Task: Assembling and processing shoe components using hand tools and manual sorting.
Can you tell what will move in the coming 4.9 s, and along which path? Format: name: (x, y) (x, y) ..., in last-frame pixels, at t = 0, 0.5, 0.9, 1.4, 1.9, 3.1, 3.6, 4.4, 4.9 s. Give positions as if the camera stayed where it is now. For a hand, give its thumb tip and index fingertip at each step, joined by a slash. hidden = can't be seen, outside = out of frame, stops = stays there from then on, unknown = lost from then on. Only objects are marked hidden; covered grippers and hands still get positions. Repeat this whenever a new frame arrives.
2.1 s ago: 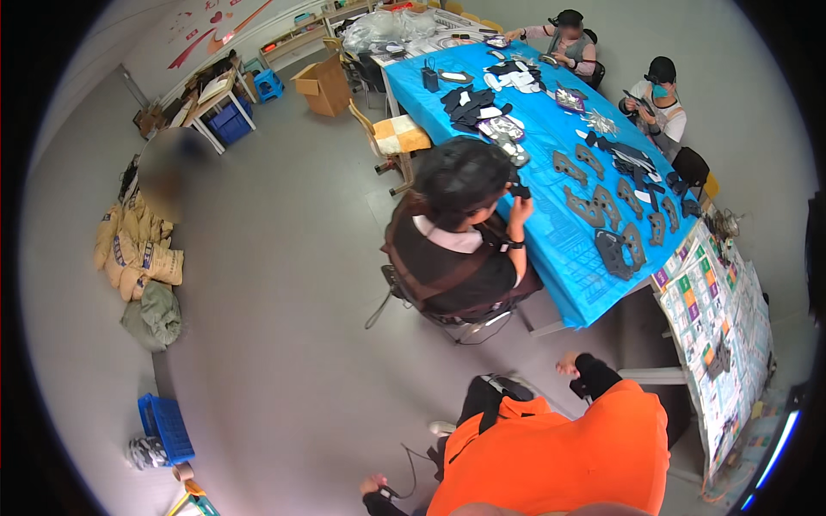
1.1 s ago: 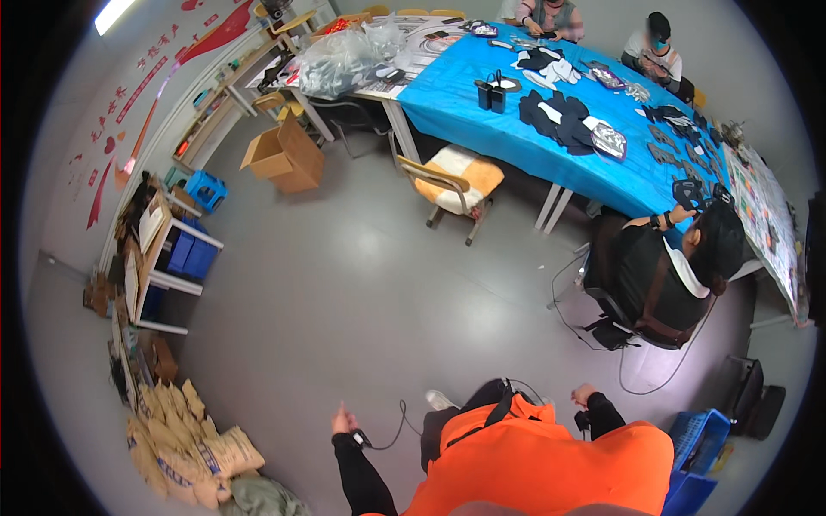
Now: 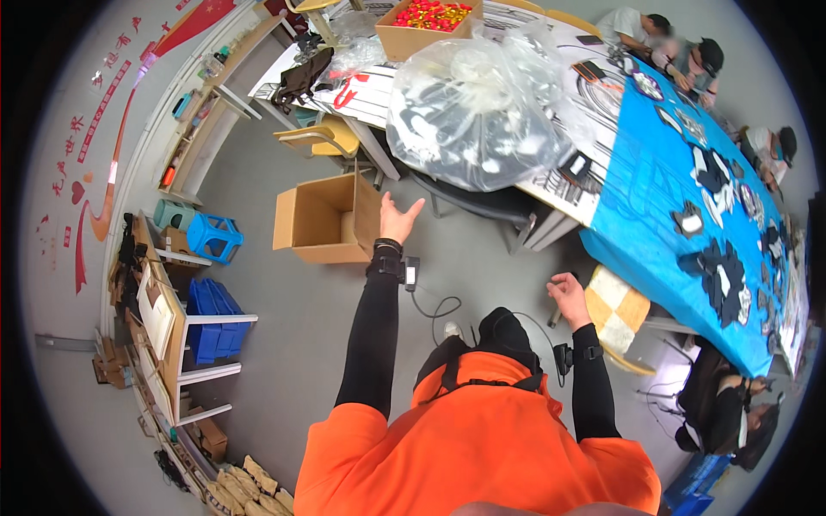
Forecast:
large clear bag of black and white pieces: (472, 116) (463, 117) (460, 86) (541, 90) (632, 140) (629, 143) (499, 25) (509, 136) (463, 103)
left hand: (421, 203)/(385, 196) (418, 181)/(417, 187) (481, 141)/(478, 137) (519, 148)/(520, 142) (423, 165)/(423, 162) (426, 120)/(422, 117) (403, 106)/(392, 97) (479, 148)/(486, 129) (390, 67)/(399, 69)
right hand: (548, 284)/(552, 277) (446, 193)/(453, 151) (477, 125)/(506, 128) (617, 33)/(622, 42) (689, 63)/(680, 71) (662, 54)/(676, 50) (480, 76)/(480, 80) (550, 212)/(564, 217) (534, 183)/(546, 191)

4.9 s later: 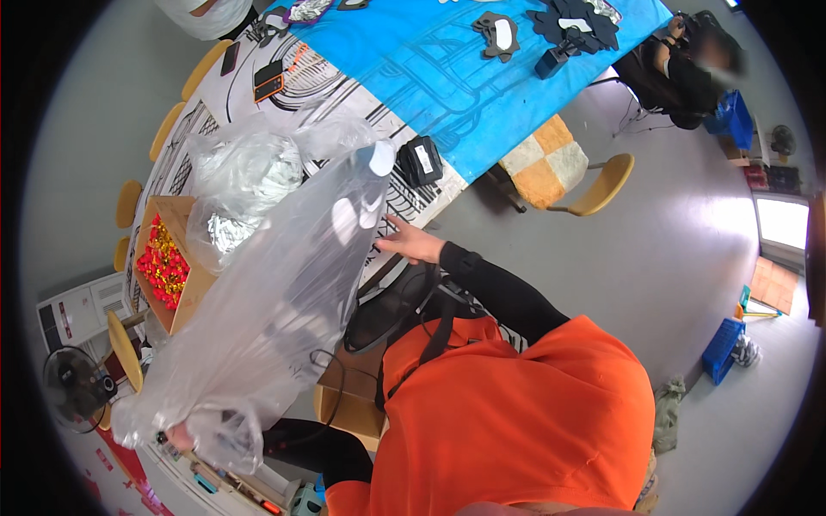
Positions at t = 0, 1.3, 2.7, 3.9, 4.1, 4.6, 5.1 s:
large clear bag of black and white pieces: (277, 303) (248, 433) (203, 355) stops
small crumpled clear plastic bag: hidden hidden (205, 255) (294, 232) (301, 224) (305, 216) (316, 212)
clear bag of small white pieces: (245, 183) (245, 183) (245, 183) (269, 172) (259, 174) (269, 178) (274, 182)
left hand: (219, 338)/(220, 324) outside/(206, 507) (238, 259)/(212, 235) (246, 164)/(208, 153) (216, 155)/(174, 155) (225, 168)/(218, 170) (237, 166)/(238, 159)
right hand: (380, 244)/(388, 216) (327, 356)/(320, 345) (278, 246)/(268, 247) (352, 266)/(354, 259) stops

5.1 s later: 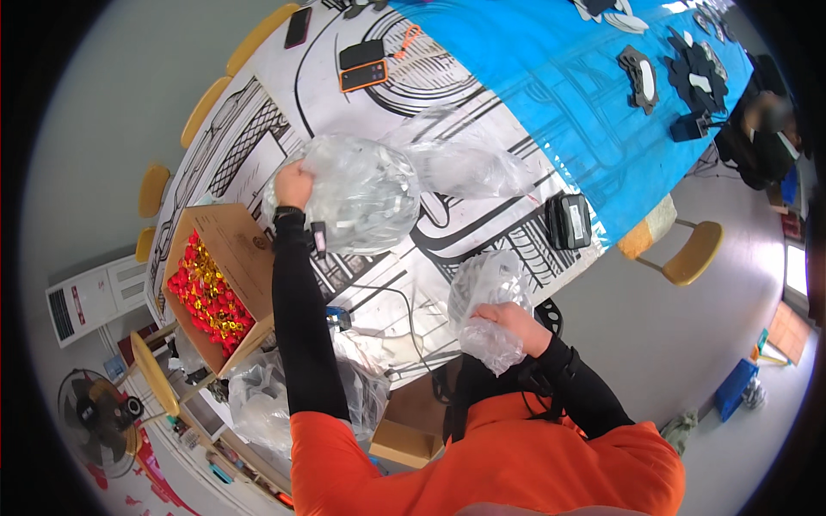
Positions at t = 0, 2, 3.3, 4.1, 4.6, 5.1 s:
small crumpled clear plastic bag: (490, 307) (436, 221) (669, 406) hidden hidden hidden
clear bag of small white pieces: (355, 193) (277, 203) (277, 203) hidden hidden hidden
small black shoe piece: hidden hidden (709, 370) (793, 305) (802, 243) (794, 166)
left hand: (308, 170)/(308, 160) (310, 139)/(296, 137) (710, 365)/(708, 363) (792, 300)/(790, 301) (803, 240)/(801, 240) (794, 165)/(792, 163)
right hand: (480, 334)/(475, 320) (408, 279)/(391, 246) (714, 375)/(710, 373) (790, 311)/(793, 311) (803, 249)/(801, 249) (797, 168)/(795, 168)

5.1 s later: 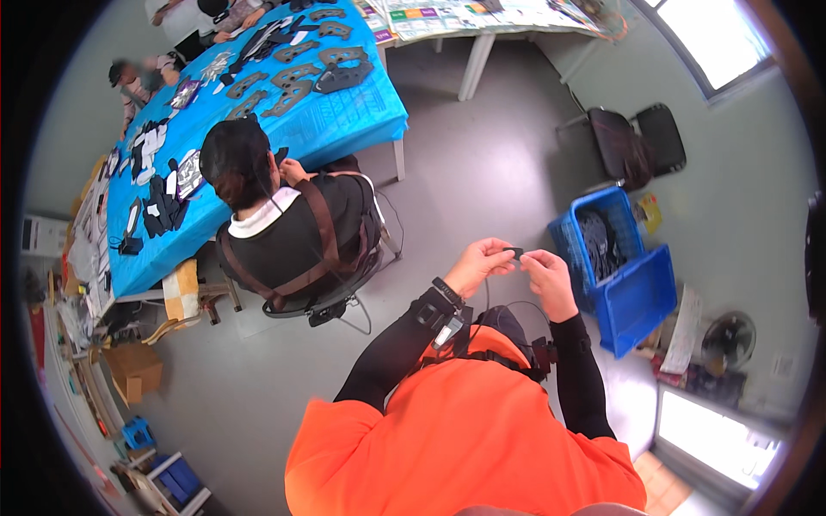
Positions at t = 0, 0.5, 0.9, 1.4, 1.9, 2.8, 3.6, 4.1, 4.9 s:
small black shoe piece: (515, 253) (429, 136) (380, 104) (363, 92) (363, 95) (369, 94) (370, 91) (368, 87) (361, 62)
left hand: (508, 250)/(511, 246) (427, 135)/(428, 133) (379, 106)/(378, 107) (368, 106)/(364, 105) (367, 106)/(362, 106) (369, 97)/(367, 97) (366, 94)/(368, 96) (363, 92)/(365, 94) (381, 92)/(377, 96)
right hand: (526, 257)/(524, 258) (439, 130)/(440, 131) (384, 95)/(385, 97) (358, 88)/(360, 91) (357, 90)/(359, 93) (362, 85)/(362, 88) (373, 80)/(376, 86) (371, 77)/(371, 84) (367, 53)/(364, 57)

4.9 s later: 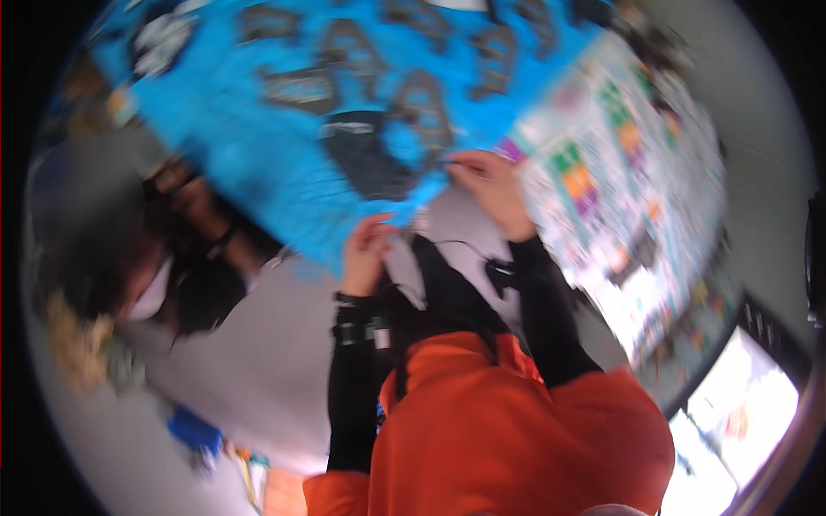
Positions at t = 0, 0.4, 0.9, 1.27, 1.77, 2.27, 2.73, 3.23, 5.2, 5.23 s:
small black shoe piece: (441, 164) (439, 190) (408, 291) (467, 329) (523, 352) (508, 372) (507, 371) (492, 384) (490, 400) (488, 400)
left hand: (391, 228)/(392, 214) (227, 435)/(222, 437) (320, 383)/(312, 368) (391, 383)/(403, 374) (518, 354)/(513, 347) (503, 376)/(503, 367) (503, 372)/(502, 363) (488, 386)/(488, 384) (484, 407)/(485, 393) (482, 408)/(482, 394)
right hand: (461, 168)/(458, 161) (443, 181)/(434, 173) (417, 286)/(412, 272) (478, 332)/(474, 320) (535, 355)/(533, 346) (625, 452)/(621, 463) (585, 421)/(573, 421) (616, 484)/(617, 480) (678, 489)/(635, 508) (674, 490)/(633, 505)

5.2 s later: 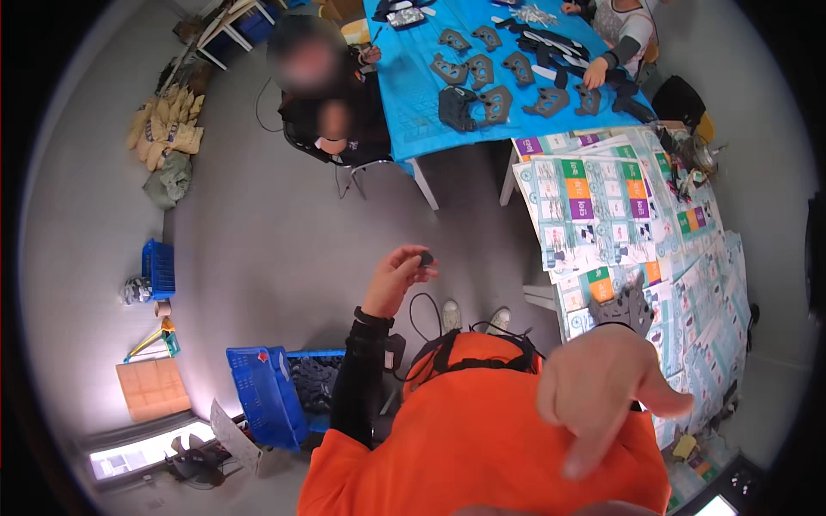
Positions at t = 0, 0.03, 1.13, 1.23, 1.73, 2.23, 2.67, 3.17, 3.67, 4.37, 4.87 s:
small black shoe piece: (426, 259) (425, 257) (419, 249) (417, 247) (440, 216) (500, 149) (462, 131) (467, 135) (471, 140) (442, 205) (478, 241)
left hand: (418, 255)/(427, 249) (415, 255)/(424, 248) (336, 254)/(294, 241) (318, 248)/(311, 238) (432, 246)/(412, 224) (465, 175)/(469, 171) (410, 171)/(410, 185) (386, 155)/(389, 155) (184, 226)/(177, 238) (430, 201)/(433, 201) (429, 222)/(429, 221)
right hand: (680, 392)/(570, 447) (671, 396)/(565, 444) (427, 244)/(425, 249) (423, 242)/(422, 246) (445, 223)/(447, 224) (500, 156)/(500, 154) (465, 126)/(468, 131) (465, 142)/(459, 130) (473, 143)/(474, 146) (452, 202)/(454, 207) (492, 220)/(468, 221)

